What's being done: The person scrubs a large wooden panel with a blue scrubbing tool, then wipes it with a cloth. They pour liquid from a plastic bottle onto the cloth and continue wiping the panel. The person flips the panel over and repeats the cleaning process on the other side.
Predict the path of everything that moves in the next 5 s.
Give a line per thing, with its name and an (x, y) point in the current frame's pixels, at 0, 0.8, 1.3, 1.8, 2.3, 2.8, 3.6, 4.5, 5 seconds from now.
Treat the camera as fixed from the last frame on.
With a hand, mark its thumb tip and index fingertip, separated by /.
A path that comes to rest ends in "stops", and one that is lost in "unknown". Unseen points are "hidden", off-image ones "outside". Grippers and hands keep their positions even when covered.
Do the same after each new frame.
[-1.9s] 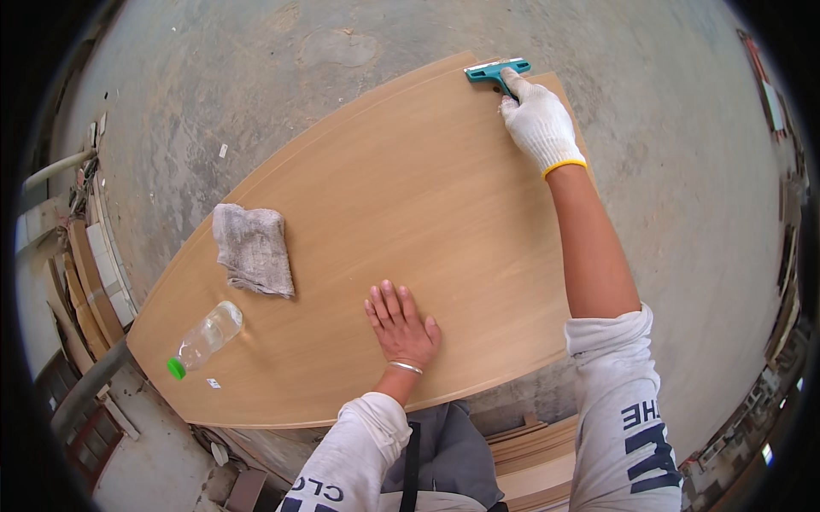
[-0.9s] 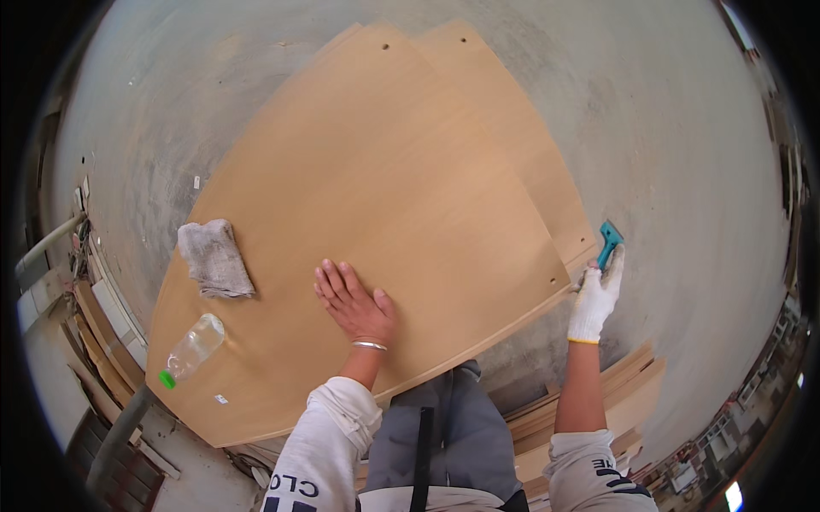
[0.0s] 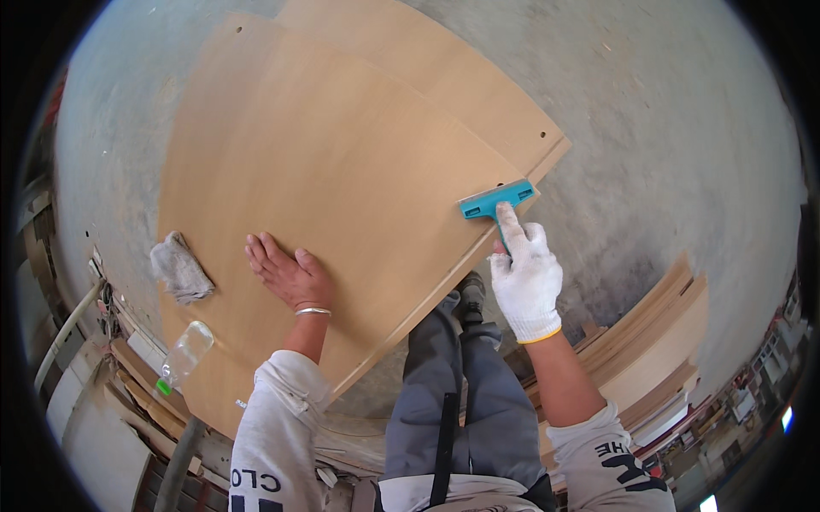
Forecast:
teal scraper tool: (497, 201) (405, 102) (400, 99) outside (531, 281) (506, 298) (484, 277) hidden hidden
grey cloth rag: (181, 269) (181, 269) (181, 269) (181, 269) (181, 269) (181, 269) (181, 269) (181, 269) (180, 247)
left hand: (299, 249)/(261, 232) (312, 251)/(269, 233) (313, 253)/(269, 234) (315, 251)/(271, 231) (302, 244)/(264, 227) (289, 229)/(257, 217) (308, 216)/(267, 205) (321, 391)/(317, 384) (248, 366)/(237, 357)
right hand: (501, 254)/(504, 206) (424, 145)/(417, 105) (416, 132)/(412, 99) outside (523, 310)/(545, 285) (505, 304)/(502, 306) (467, 297)/(470, 306) (380, 409)/(377, 403) (211, 254)/(187, 236)

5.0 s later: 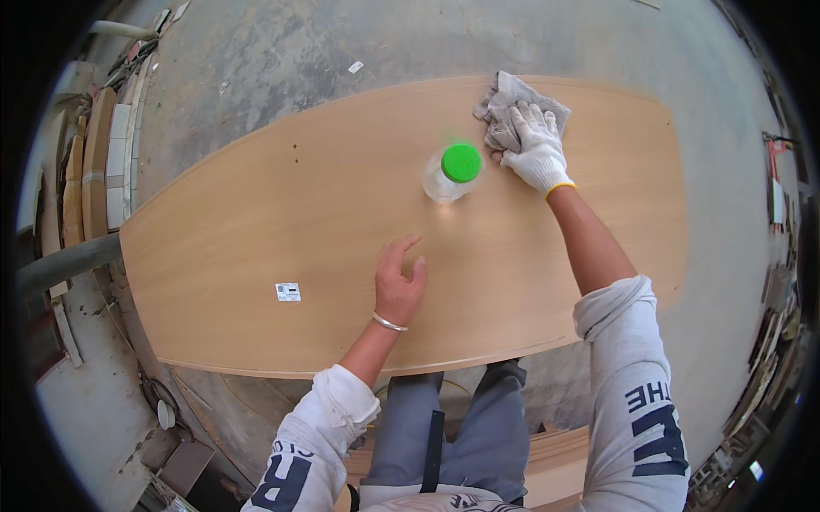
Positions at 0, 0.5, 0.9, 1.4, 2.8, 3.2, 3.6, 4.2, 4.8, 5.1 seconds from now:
grey cloth rag: (518, 110) (565, 209) (546, 243) (565, 252) (590, 228) (578, 233) (685, 285) (658, 119) (669, 204) (675, 254)
clear plastic bottle with green cap: (451, 174) (451, 174) (451, 174) (451, 174) (550, 198) (477, 186) (386, 217) (456, 214) stops
left hand: (420, 262)/(418, 241) (504, 298)/(506, 275) (552, 265)/(544, 258) (572, 310)/(579, 292) (494, 193)/(514, 184) (447, 203)/(434, 172) (389, 239)/(359, 227) (562, 207)/(556, 172) (558, 198)/(550, 165) (558, 201)/(553, 167)
right hand: (511, 146)/(517, 111) (612, 219)/(579, 191) (569, 276)/(536, 254) (578, 280)/(548, 267) (606, 238)/(573, 216) (607, 246)/(573, 220) (667, 280)/(668, 279) (645, 124)/(647, 119) (659, 211)/(660, 210) (654, 259)/(665, 254)

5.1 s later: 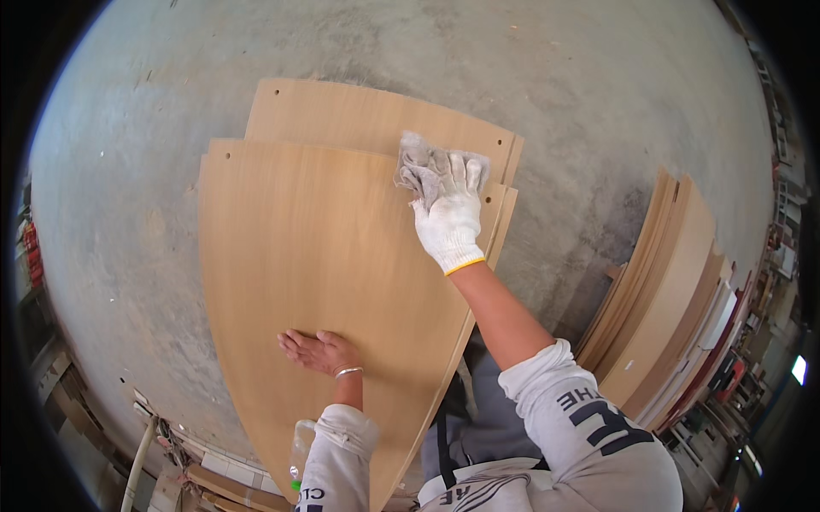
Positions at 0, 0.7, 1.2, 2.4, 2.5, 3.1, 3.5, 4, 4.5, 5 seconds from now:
grey cloth rag: (436, 166) (493, 192) (314, 147) (231, 385) (237, 390) (275, 470) (246, 414) (325, 453) (364, 442) (329, 483)
clear plastic bottle with green cap: (302, 453) (302, 453) (302, 453) (302, 453) (302, 453) (302, 453) (302, 453) (302, 453) (303, 480) outside
left hand: (317, 332)/(286, 331) (321, 327)/(287, 328) (333, 327)/(297, 327) (378, 447)/(362, 446) (376, 454)/(362, 454) (351, 477)/(343, 482) (354, 479)/(345, 484) (333, 444)/(286, 440) (317, 468)/(298, 466) (332, 505)/(330, 505)
right hand: (427, 207)/(432, 177) (473, 217)/(487, 192) (311, 180)/(298, 154) (251, 383)/(236, 387) (252, 387)/(239, 391) (287, 471)/(281, 471) (266, 420)/(250, 417) (346, 460)/(329, 460) (362, 445)/(353, 432) (326, 487)/(323, 477)

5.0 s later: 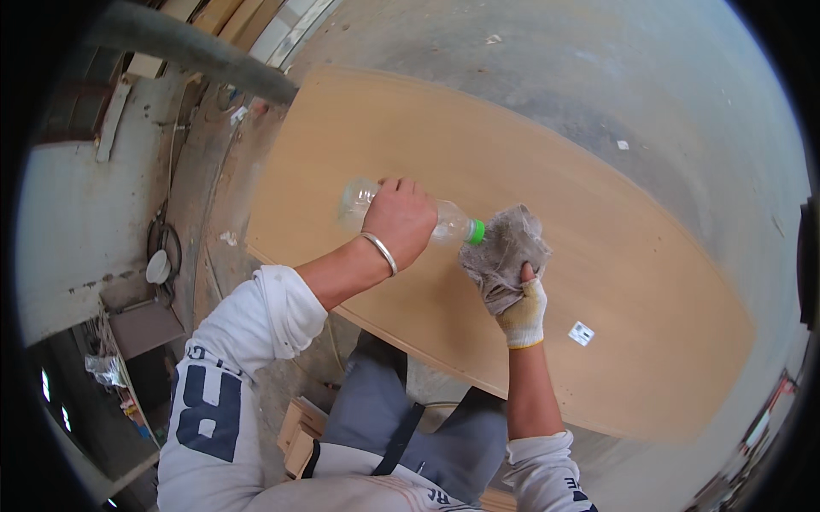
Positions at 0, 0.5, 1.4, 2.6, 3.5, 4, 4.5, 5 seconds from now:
grey cloth rag: (505, 256) (415, 198) (296, 149) (294, 171) (300, 284) (491, 410) (462, 372) (448, 374)
clear plastic bottle with green cap: (410, 215) (327, 194) (370, 204) stops
left hand: (411, 219)/(413, 212) (338, 207)/(336, 183) (341, 252)/(321, 228) (325, 294)/(326, 277) (351, 375)/(346, 349) (289, 290)/(288, 259) (280, 286)/(290, 257) (498, 312)/(525, 298)
right hand: (530, 265)/(513, 242) (449, 192)/(430, 178) (301, 152)/(289, 146) (293, 210)/(291, 199) (311, 302)/(303, 284) (472, 411)/(491, 402) (439, 371)/(453, 361) (423, 363)/(449, 367)

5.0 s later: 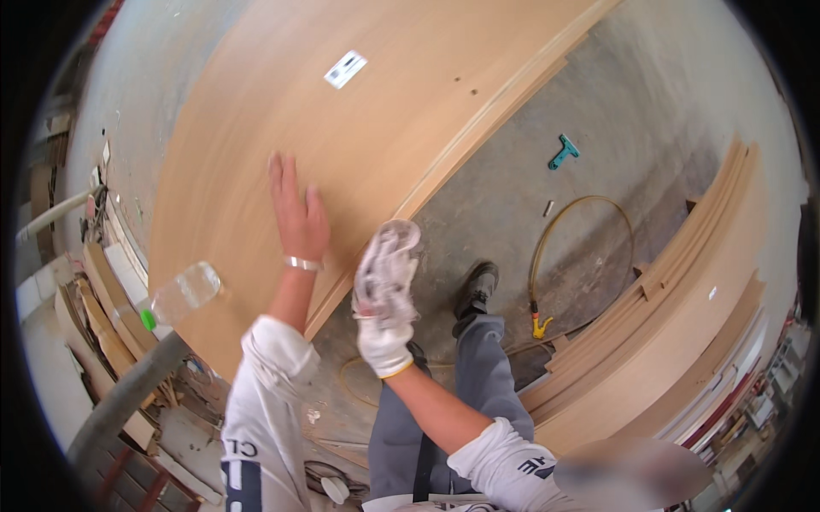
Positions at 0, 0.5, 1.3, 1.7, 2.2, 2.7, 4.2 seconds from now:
grey cloth rag: (388, 266) (566, 35) (447, 164) (388, 258) (478, 263) (445, 200) (577, 37)
clear plastic bottle with green cap: (183, 294) (183, 294) (183, 294) (183, 294) (183, 294) (227, 243) (305, 77)
left hand: (314, 185)/(294, 152) (407, 74)/(381, 39) (399, 85)/(374, 48) (396, 74)/(378, 50) (226, 324)/(203, 331) (244, 251)/(221, 239) (350, 140)/(325, 121)
right hand: (356, 295)/(371, 264) (527, 74)/(539, 53) (454, 184)/(452, 149) (400, 275)/(397, 245) (513, 254)/(483, 244) (471, 205)/(452, 188) (561, 62)/(561, 60)

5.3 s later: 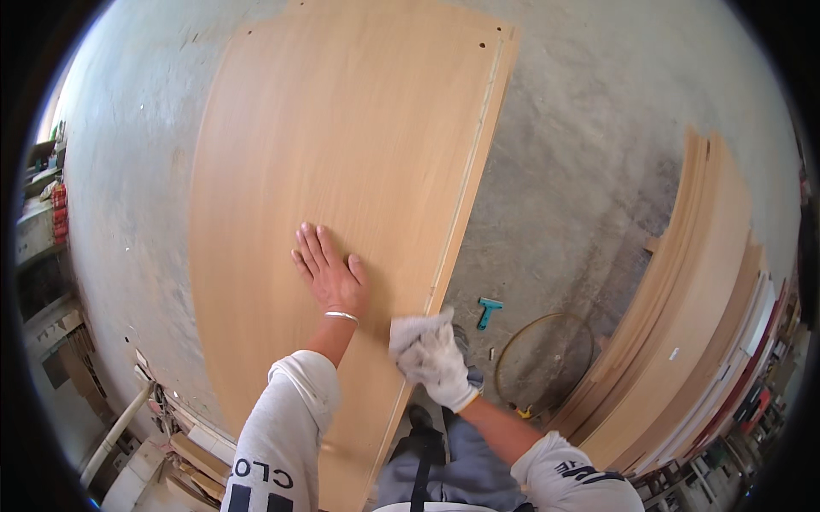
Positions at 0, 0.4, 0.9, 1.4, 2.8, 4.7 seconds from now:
grey cloth rag: (419, 338) (499, 65) (503, 50) (490, 95) (457, 187) (395, 436)
left hand: (349, 256)/(316, 226) (355, 259)/(322, 227) (355, 262)/(322, 230) (353, 261)/(319, 230) (348, 259)/(317, 229) (421, 509)/(417, 504)
right hand: (418, 340)/(420, 314) (499, 94)/(506, 84) (502, 86)/(500, 79) (491, 127)/(495, 118) (474, 198)/(481, 173) (410, 441)/(392, 441)

